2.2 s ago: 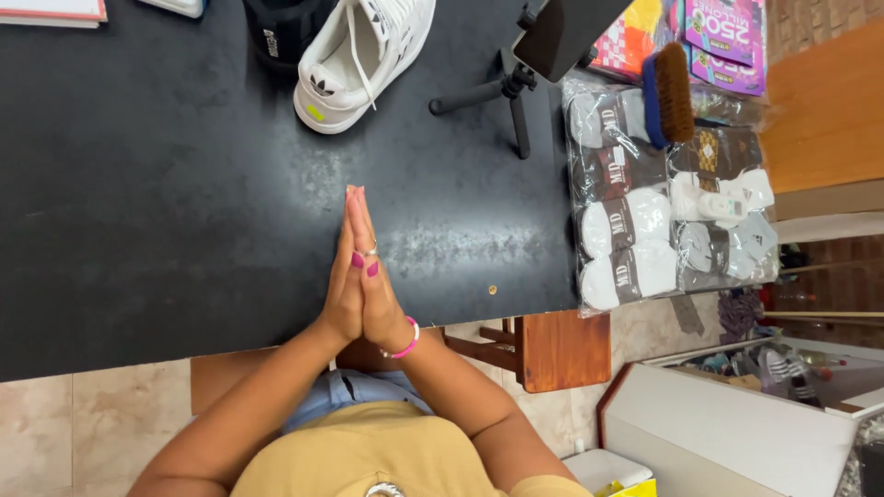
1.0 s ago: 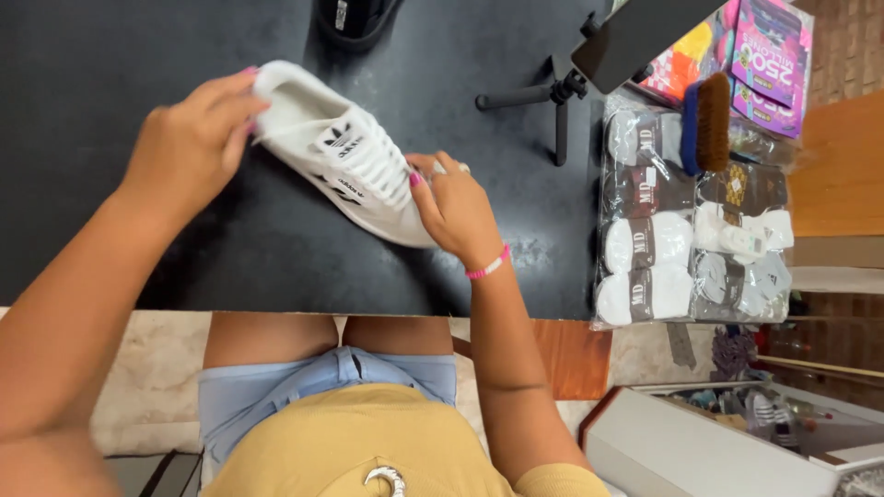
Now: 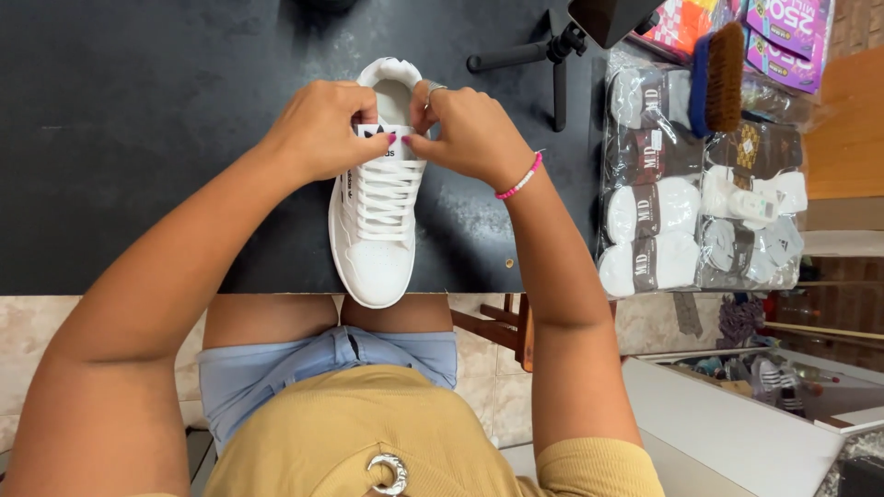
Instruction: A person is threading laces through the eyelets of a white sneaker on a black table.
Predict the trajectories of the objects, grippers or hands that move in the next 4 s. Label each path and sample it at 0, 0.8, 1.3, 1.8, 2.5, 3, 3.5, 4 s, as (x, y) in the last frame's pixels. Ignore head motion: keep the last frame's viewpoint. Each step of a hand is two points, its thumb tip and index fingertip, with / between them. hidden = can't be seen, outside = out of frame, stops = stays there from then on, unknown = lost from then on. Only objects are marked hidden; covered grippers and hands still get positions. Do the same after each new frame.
white sneaker: (380, 185) (380, 185) (381, 187) (379, 191) (387, 184) (386, 183) (387, 180) (380, 211)
white shoelace: (387, 196) (390, 195) (391, 196) (387, 205) (391, 194) (390, 198) (396, 191) (385, 226)
left hand: (385, 140)/(359, 135) (367, 131)/(347, 122) (377, 141)/(367, 138) (387, 140)/(384, 131) (371, 105)/(368, 116) (405, 157)/(381, 127) (388, 93)/(386, 84) (348, 190)/(354, 166)
right hand: (418, 141)/(421, 129) (421, 118)/(419, 127) (500, 132)/(498, 110) (423, 139)/(420, 134) (422, 155)/(407, 151) (403, 126)/(439, 127) (401, 128)/(425, 136) (391, 163)/(402, 167)

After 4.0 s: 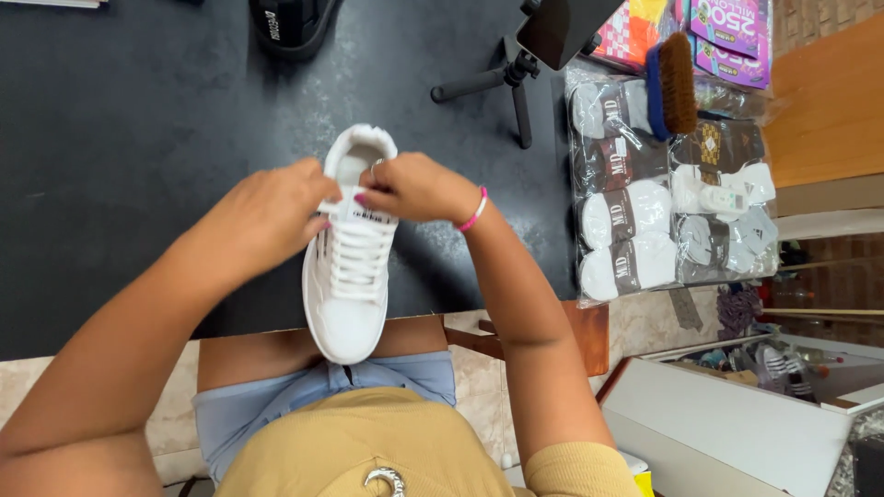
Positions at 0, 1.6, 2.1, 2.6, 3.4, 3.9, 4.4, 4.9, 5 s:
white sneaker: (351, 244) (362, 255) (362, 255) (362, 255) (355, 268) (349, 271) stops
white shoelace: (358, 258) (362, 272) (363, 273) (363, 272) (359, 283) (355, 289) stops
left hand: (319, 228)/(322, 205) (334, 214)/(338, 211) (338, 217)/(343, 215) (338, 217)/(343, 215) (339, 218)/(347, 206) (345, 200)/(350, 200) (328, 240)/(301, 264) (327, 253)/(324, 264) (320, 263)/(317, 273)
right hand: (358, 198)/(371, 200) (796, 269)/(796, 246) unknown

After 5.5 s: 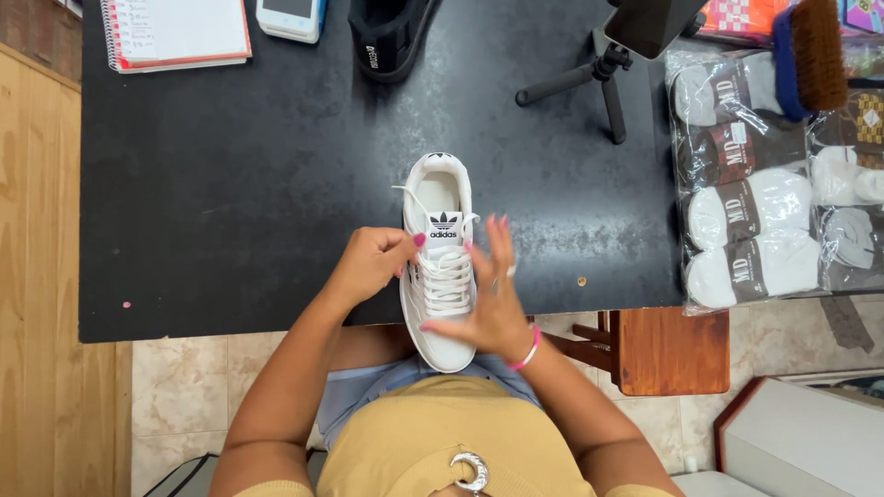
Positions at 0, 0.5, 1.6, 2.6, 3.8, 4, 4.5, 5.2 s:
white sneaker: (439, 262) (436, 244) (421, 239) (431, 227) (430, 228) (429, 227) (430, 228) (438, 231)
white shoelace: (443, 277) (434, 259) (429, 255) (433, 246) (426, 259) (426, 258) (431, 245) (445, 247)
left hand: (417, 241)/(413, 262) (410, 262)/(400, 281) (379, 220)/(382, 243) (401, 210)/(389, 236) (393, 203)/(382, 224) (395, 203)/(382, 221) (351, 194)/(344, 174) (450, 196)/(443, 205)
right hand: (419, 326)/(463, 238) (414, 303)/(441, 243) (414, 302)/(456, 229) (414, 285)/(457, 216) (397, 216)/(389, 200) (400, 215)/(393, 197) (413, 210)/(407, 175) (461, 190)/(462, 218)

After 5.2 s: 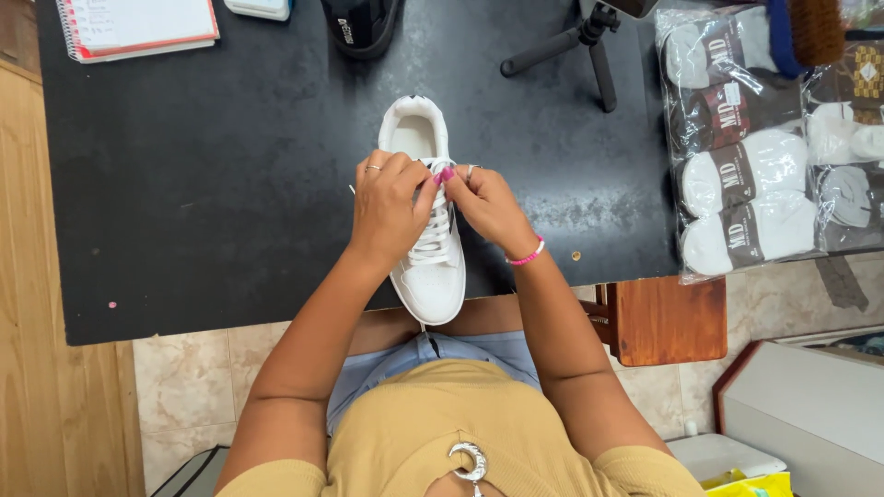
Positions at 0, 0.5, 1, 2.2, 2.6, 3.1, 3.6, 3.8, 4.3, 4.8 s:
right hand: (445, 170)/(448, 199) (438, 199)/(448, 209) (446, 207)/(459, 230) (434, 189)/(454, 196) (441, 185)/(463, 201) (446, 177)/(457, 197) (438, 183)/(451, 192) (438, 181)/(452, 194) (440, 181)/(450, 196) (492, 172)/(484, 197)

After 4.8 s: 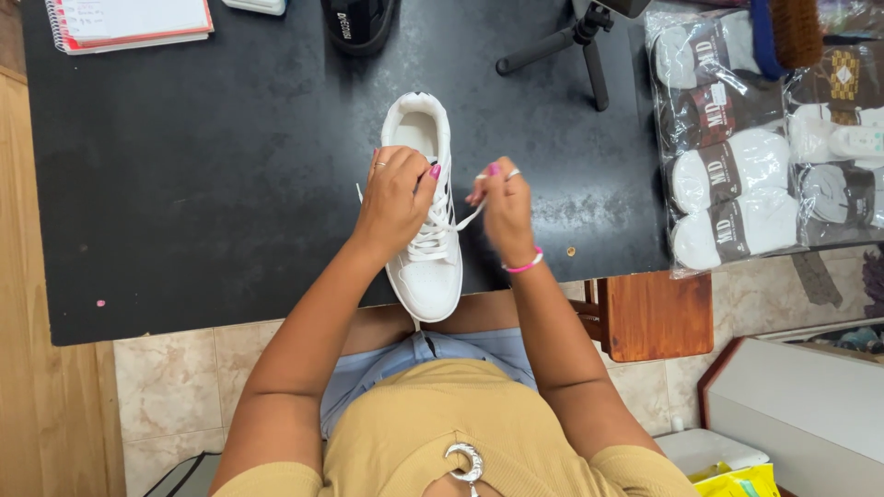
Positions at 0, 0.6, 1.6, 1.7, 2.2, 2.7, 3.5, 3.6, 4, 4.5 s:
left hand: (431, 169)/(426, 185) (405, 252)/(389, 240) (400, 224)/(410, 218) (396, 215)/(399, 215) (407, 206)/(400, 216) (402, 205)/(398, 212) (400, 205)/(400, 215) (399, 214)/(400, 224) (393, 205)/(389, 220) (383, 278)/(374, 280)
right hand: (494, 165)/(485, 190) (450, 237)/(458, 231) (432, 86)/(429, 73) (437, 93)/(441, 42) (420, 227)/(408, 189) (412, 283)/(402, 198) (413, 287)/(402, 192) (413, 287)/(402, 192) (407, 302)/(398, 192) (406, 296)/(401, 191)

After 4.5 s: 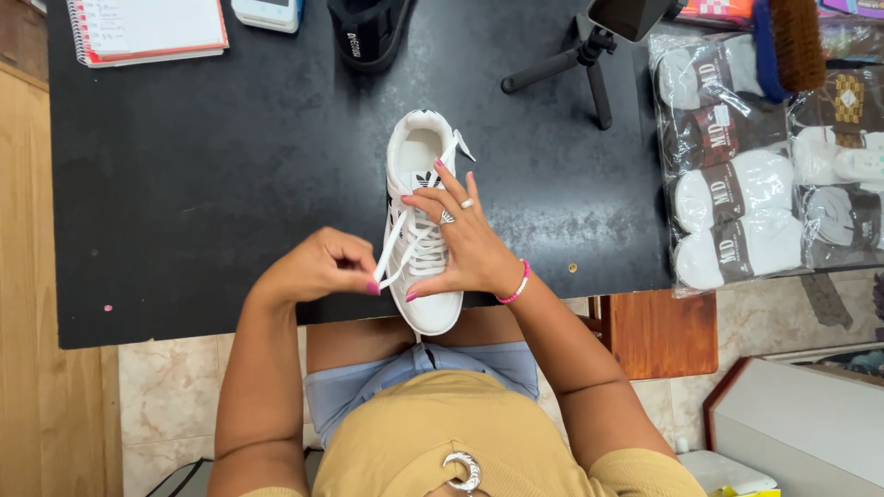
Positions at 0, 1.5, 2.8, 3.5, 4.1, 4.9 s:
white shoelace: (418, 243) (434, 243) (431, 240) (434, 242) (434, 244) (438, 248)
left hand: (382, 286)/(373, 289) (437, 191)/(433, 195) (440, 191)/(428, 201) (441, 190)/(426, 203) (442, 191)/(427, 203) (451, 199)/(435, 213)
right hand: (403, 305)/(401, 201) (445, 208)/(458, 229) (439, 266)/(462, 277) (449, 275)/(476, 288) (453, 242)/(479, 260) (450, 218)/(471, 233)

